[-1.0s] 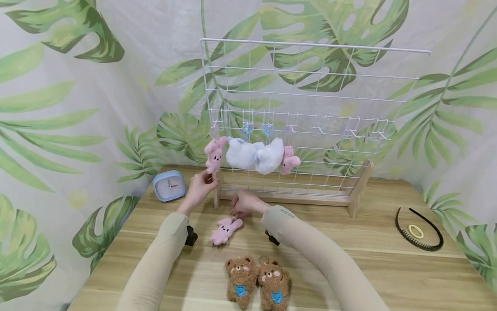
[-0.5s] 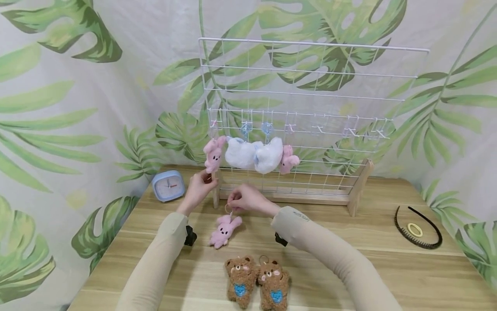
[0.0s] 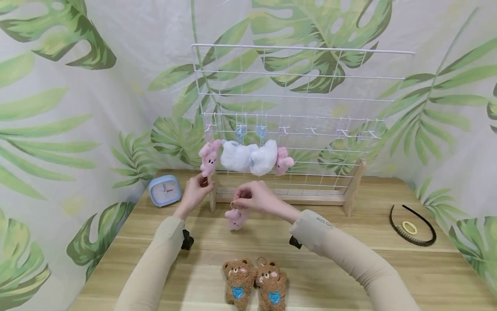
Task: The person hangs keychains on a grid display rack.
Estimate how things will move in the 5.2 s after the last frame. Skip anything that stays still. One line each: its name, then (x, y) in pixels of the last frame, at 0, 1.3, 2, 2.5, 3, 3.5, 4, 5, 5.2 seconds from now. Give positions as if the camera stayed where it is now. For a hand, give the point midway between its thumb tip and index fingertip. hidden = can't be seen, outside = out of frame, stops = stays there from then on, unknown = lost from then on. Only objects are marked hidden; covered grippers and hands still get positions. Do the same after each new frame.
pink plush bunny keychain: (235, 219) (315, 158) (305, 157) stops
brown plush bear keychain: (271, 287) (271, 287) (271, 287) (271, 287) (271, 287) (271, 288) (271, 288) (280, 254) (289, 234)
right hand: (226, 202) (309, 131) (309, 148) (270, 235) (255, 256) (256, 256) (257, 247) (275, 226) (285, 213)

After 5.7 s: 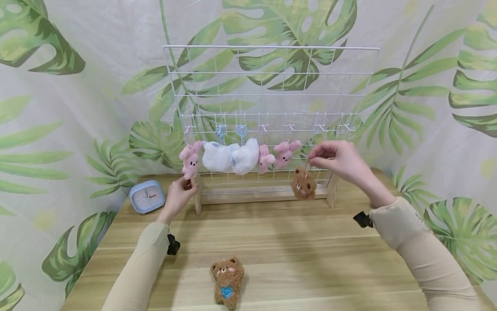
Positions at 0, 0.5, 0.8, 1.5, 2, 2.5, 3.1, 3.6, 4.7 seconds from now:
brown plush bear keychain: (304, 185) (315, 161) (321, 153) (313, 155) stops
right hand: (299, 161) (315, 129) (317, 125) (321, 127) (253, 231) (225, 253) (214, 260) stops

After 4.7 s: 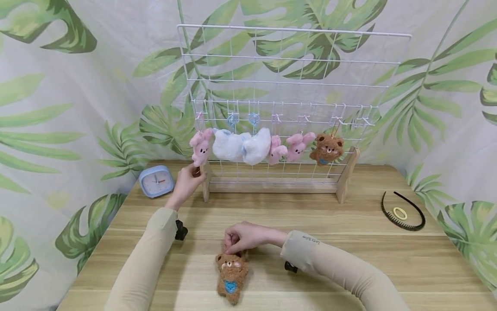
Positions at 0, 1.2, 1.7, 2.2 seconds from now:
brown plush bear keychain: (232, 276) (236, 274) (262, 244) (327, 185)
right hand: (221, 249) (223, 243) (252, 226) (325, 161)

